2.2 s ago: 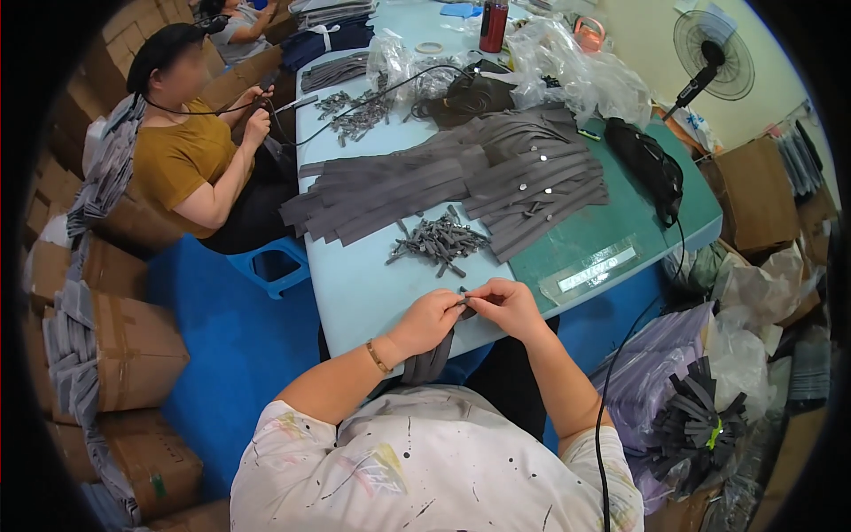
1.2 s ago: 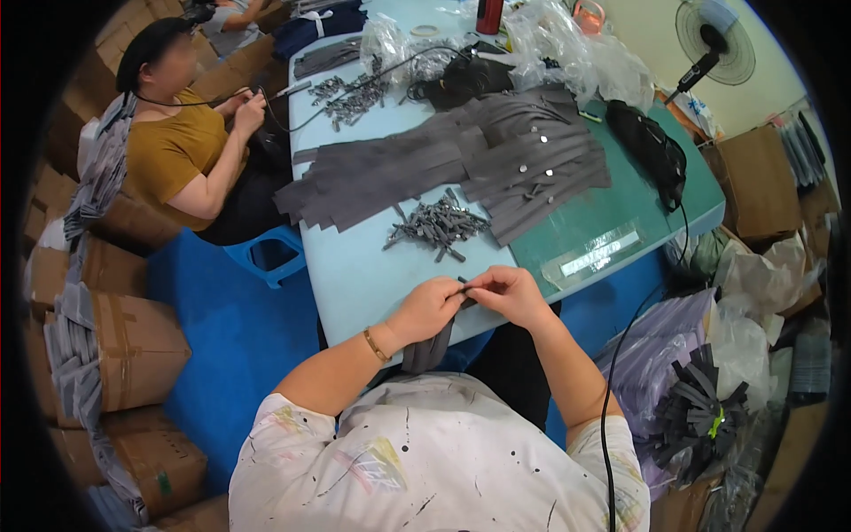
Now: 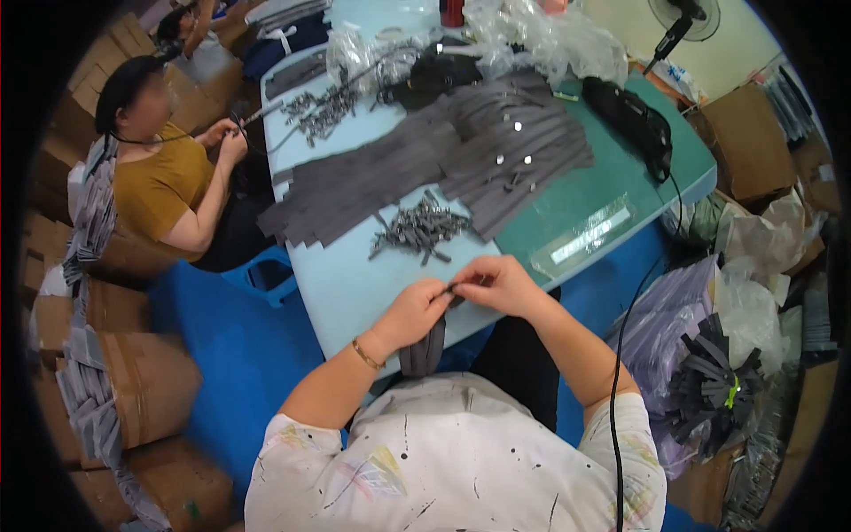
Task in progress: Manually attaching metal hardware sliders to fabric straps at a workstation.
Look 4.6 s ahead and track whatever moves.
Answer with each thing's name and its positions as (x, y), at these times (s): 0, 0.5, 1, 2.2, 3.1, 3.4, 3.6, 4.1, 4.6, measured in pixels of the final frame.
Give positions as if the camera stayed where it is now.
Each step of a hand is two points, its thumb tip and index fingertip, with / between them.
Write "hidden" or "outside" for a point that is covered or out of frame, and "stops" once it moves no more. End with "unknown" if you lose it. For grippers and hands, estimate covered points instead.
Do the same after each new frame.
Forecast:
grey fabric zipper strap: (435, 343) (435, 344) (438, 343) (436, 341) (433, 338) (436, 332) (439, 338) (439, 301) (455, 286)
metal slider with grey pull tab: (451, 286) (456, 290) (459, 284) (453, 282) (447, 282) (446, 284) (441, 285) (445, 289) (466, 262)
left hand: (450, 296)/(451, 298) (451, 301)/(455, 298) (455, 298)/(458, 297) (449, 293)/(453, 297) (446, 297)/(449, 294) (449, 297)/(439, 284) (452, 299)/(447, 284) (455, 296)/(454, 298) (452, 287)/(452, 272)
right hand: (460, 289)/(458, 284) (466, 293)/(464, 286) (465, 287)/(462, 285) (463, 290)/(457, 278) (457, 291)/(455, 278) (459, 273)/(453, 263) (448, 288)/(449, 283) (480, 246)/(474, 252) (502, 203)/(500, 213)

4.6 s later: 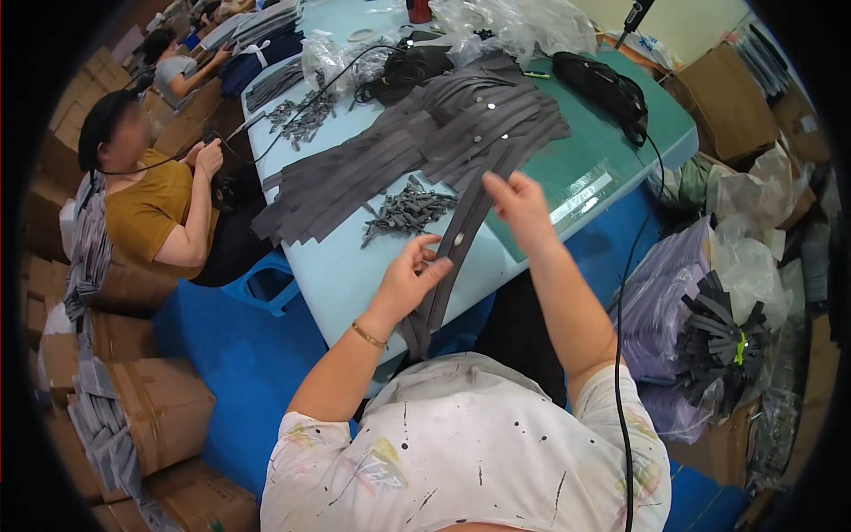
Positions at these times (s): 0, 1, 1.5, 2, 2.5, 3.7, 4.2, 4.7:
grey fabric zipper strap: (451, 263) (502, 168) stops
metal slider with grey pull tab: (459, 239) (512, 154) stops
grey fabric zipper strap: (410, 334) (417, 302) (420, 315) (434, 308) (435, 306) (437, 293) stops
metal slider with grey pull tab: hidden hidden hidden hidden hidden (451, 206) (434, 235) (430, 225)
left hand: (447, 261)/(446, 248) (421, 250)/(417, 242) (430, 261)/(431, 256) (427, 263)/(427, 258) (438, 259)/(433, 249) (436, 238)/(441, 236) (419, 234)/(427, 233) (418, 235)/(423, 233)
right hand: (487, 177)/(487, 188) (428, 253)/(437, 232) (443, 250)/(448, 236) (436, 227)/(427, 202) (448, 224)/(451, 201) (461, 214)/(448, 202) (443, 235)/(443, 229) (440, 235)/(443, 220)

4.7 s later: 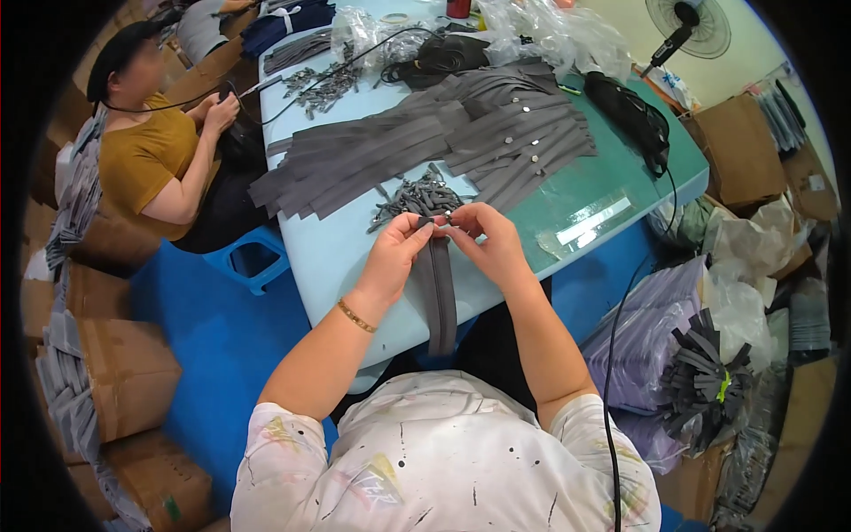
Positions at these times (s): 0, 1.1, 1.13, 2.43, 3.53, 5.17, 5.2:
grey fabric zipper strap: (440, 290) (449, 288) (449, 288) (420, 274) (408, 294) (426, 294) (426, 293)
metal slider with grey pull tab: (443, 219) (453, 228) (453, 228) (432, 214) (418, 221) (428, 229) (428, 228)
left hand: (428, 228)/(434, 227) (443, 240)/(450, 236) (443, 240)/(451, 236) (376, 203)/(377, 179) (406, 220)/(415, 210) (418, 234)/(420, 222) (418, 234)/(419, 225)
right hand: (451, 231)/(458, 215) (465, 224)/(457, 211) (464, 225)/(456, 213) (429, 216)/(433, 202) (420, 233)/(422, 239) (438, 235)/(437, 225) (438, 234)/(437, 222)

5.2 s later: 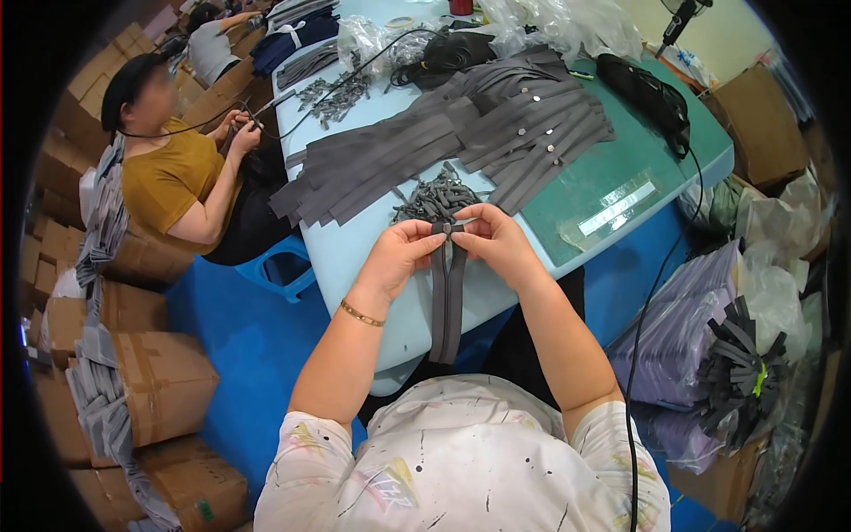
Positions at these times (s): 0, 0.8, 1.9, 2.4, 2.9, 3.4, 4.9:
grey fabric zipper strap: (448, 293) (457, 291) (454, 299) (451, 306) (449, 307) (439, 315) (432, 325)
metal slider with grey pull tab: (447, 227) (461, 229) (455, 235) (452, 240) (453, 239) (460, 239) (467, 250)
left hand: (437, 234)/(438, 225) (449, 240)/(455, 241) (456, 248)/(460, 261) (459, 255)/(464, 265) (455, 254)/(461, 260) (461, 252)/(468, 258) (459, 264)/(467, 261)
right hand: (457, 233)/(456, 221) (463, 238)/(454, 220) (463, 244)/(455, 230) (463, 244)/(459, 234) (460, 249)/(459, 241) (473, 243)/(470, 235) (477, 256)/(476, 250)

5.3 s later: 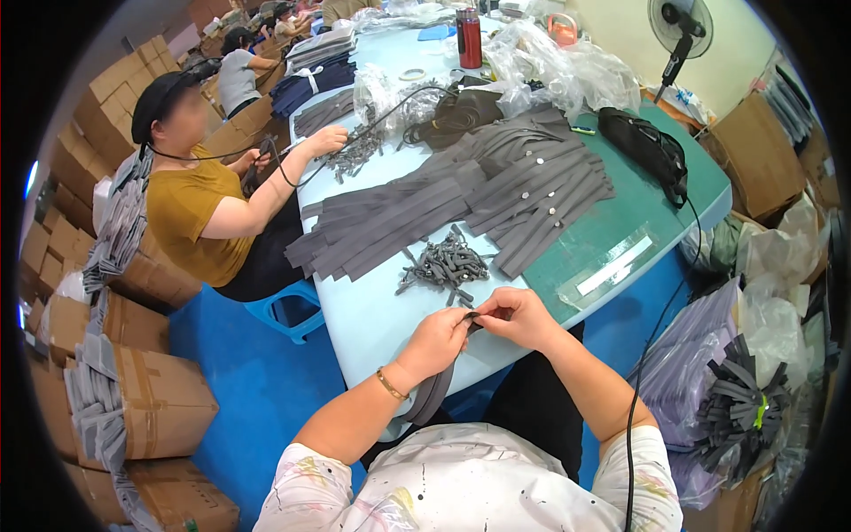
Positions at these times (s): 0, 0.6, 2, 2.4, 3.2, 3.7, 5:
grey fabric zipper strap: (436, 380) (436, 381) (436, 379) (438, 373) (449, 358) (488, 313) (536, 236)
left hand: (464, 323)/(473, 322) (466, 325)/(474, 322) (467, 326)/(475, 326) (471, 320)/(475, 316) (473, 312)/(474, 312) (492, 315)/(488, 325) (364, 232)/(358, 227)
right hand: (481, 320)/(480, 315) (481, 319)/(478, 315) (479, 322)/(478, 316) (480, 310)/(480, 308) (483, 298)/(482, 296) (543, 229)/(543, 239) (466, 281)/(461, 270)

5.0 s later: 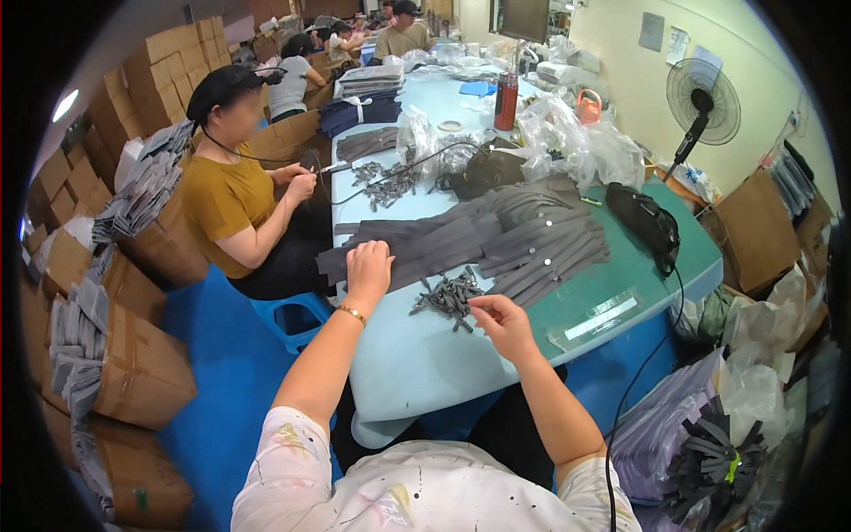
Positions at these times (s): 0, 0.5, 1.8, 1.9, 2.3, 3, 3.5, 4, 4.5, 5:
grey fabric zipper strap: (386, 270) (458, 323) (441, 395) (439, 396) (424, 361) (436, 372) (441, 373) (445, 369) stops
left hand: (390, 258)/(387, 252) (448, 365)/(445, 346) (451, 360)/(451, 354) (451, 364)/(453, 358) (413, 293)/(426, 299) (452, 309)/(460, 314) (456, 314)/(462, 318) (452, 307)/(458, 312) (461, 326)/(464, 321) (459, 326)/(463, 323)
right hand: (473, 313)/(470, 304) (456, 300)/(444, 301) (465, 357)/(465, 353) (466, 355)/(463, 354) (465, 327)/(467, 322) (469, 313)/(465, 306) (460, 328)/(459, 311) (474, 317)/(478, 309) (484, 317)/(480, 311) (485, 316)/(477, 307)

